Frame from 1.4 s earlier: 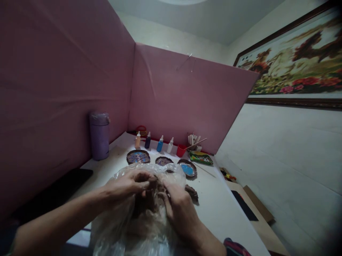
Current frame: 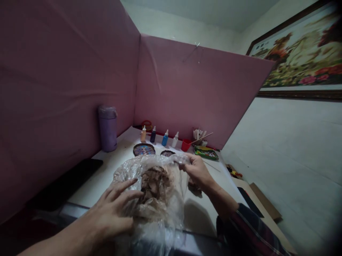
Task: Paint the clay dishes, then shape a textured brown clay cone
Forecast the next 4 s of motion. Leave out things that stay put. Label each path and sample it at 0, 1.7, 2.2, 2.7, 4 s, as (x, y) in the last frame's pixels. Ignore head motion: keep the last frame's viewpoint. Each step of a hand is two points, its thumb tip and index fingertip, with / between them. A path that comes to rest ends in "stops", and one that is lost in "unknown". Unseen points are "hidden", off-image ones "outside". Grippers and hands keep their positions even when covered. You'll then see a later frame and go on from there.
clear plastic bag of brown clay: (152, 196) (139, 167) (134, 182) (129, 186) (140, 181)
left hand: (125, 236)/(135, 238) (156, 147)/(153, 142) (157, 162)/(159, 161) unknown
right hand: (177, 161)/(176, 164) (161, 151)/(161, 144) (167, 150)/(156, 145) (174, 149)/(165, 141) (153, 181)/(156, 168)

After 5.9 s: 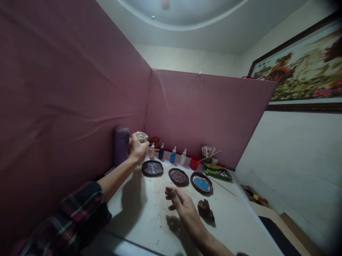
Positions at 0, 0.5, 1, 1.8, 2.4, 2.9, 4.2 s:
clear plastic bag of brown clay: (140, 144) (142, 153) (138, 154) stops
lump of brown clay: (206, 210) (206, 210) (206, 210) (204, 207) (208, 206) (154, 226) (193, 194)
right hand: (172, 189)/(165, 189) (175, 214)/(168, 211) (176, 214)/(171, 212) (202, 196)/(202, 189) (200, 209)/(203, 198) (156, 235)/(150, 217) (187, 195)/(193, 185)

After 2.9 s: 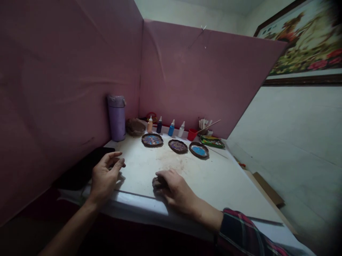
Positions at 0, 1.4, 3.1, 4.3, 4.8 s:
lump of brown clay: (160, 183) (192, 158) (243, 153) (185, 156) (187, 156)
left hand: (126, 159)/(122, 154) (123, 160)/(120, 156) (178, 148)/(173, 141) unknown
right hand: (163, 188)/(156, 176) (189, 157)/(194, 150) (248, 147)/(246, 144) (183, 158)/(185, 149) unknown

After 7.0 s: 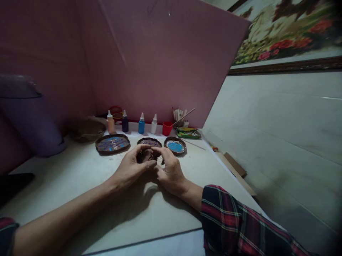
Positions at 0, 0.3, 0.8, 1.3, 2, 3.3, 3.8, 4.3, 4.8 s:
left hand: (156, 159)/(154, 148) (153, 154)/(150, 147) (151, 152)/(147, 154) (156, 159)/(153, 151) (152, 158)/(150, 155) (152, 155)/(152, 153) (149, 155)/(149, 151) (148, 158)/(147, 157) (146, 146)/(155, 150)
right hand: (156, 165)/(150, 151) (155, 164)/(152, 151) (148, 169)/(148, 158) (153, 165)/(151, 159) (157, 160)/(153, 154) (147, 167)/(150, 154) (151, 164)/(151, 154) (145, 172)/(148, 160) (155, 162)/(152, 150)

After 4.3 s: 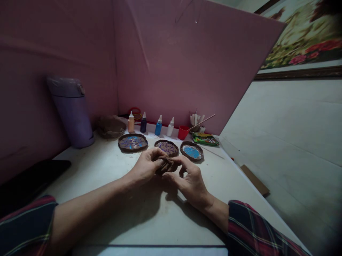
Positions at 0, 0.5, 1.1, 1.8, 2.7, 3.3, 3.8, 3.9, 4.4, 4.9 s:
lump of brown clay: (167, 165) (168, 159) (167, 162) (170, 158) (166, 161) (172, 162) (169, 164) stops
left hand: (168, 160)/(167, 159) (169, 147)/(175, 152) (173, 156)/(172, 157) (173, 153)/(173, 152) (175, 159)/(172, 156) (171, 156)/(176, 152) (174, 162)/(173, 160) (175, 164)/(171, 161) (175, 157)/(176, 159) (177, 174)/(175, 154)
right hand: (166, 173)/(168, 162) (175, 165)/(172, 152) (170, 166)/(171, 156) (176, 161)/(174, 152) (176, 162)/(171, 155) (179, 158)/(174, 152) (177, 163)/(170, 151) (175, 166)/(169, 151) (176, 160)/(171, 154) (177, 158)/(172, 156)

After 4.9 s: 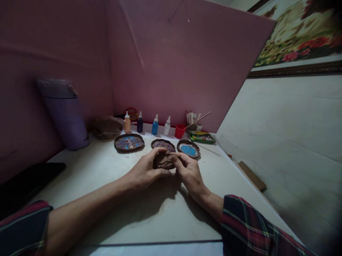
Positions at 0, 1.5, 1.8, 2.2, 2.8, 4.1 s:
left hand: (172, 172)/(170, 153) (168, 158)/(170, 149) (169, 163)/(168, 154) (169, 164)/(165, 158) (160, 145)/(167, 148) (170, 155)/(167, 160)
right hand: (172, 157)/(168, 155) (171, 158)/(169, 151) (168, 164)/(166, 153) (162, 175)/(163, 155) (168, 164)/(167, 152) (162, 173)/(164, 152)

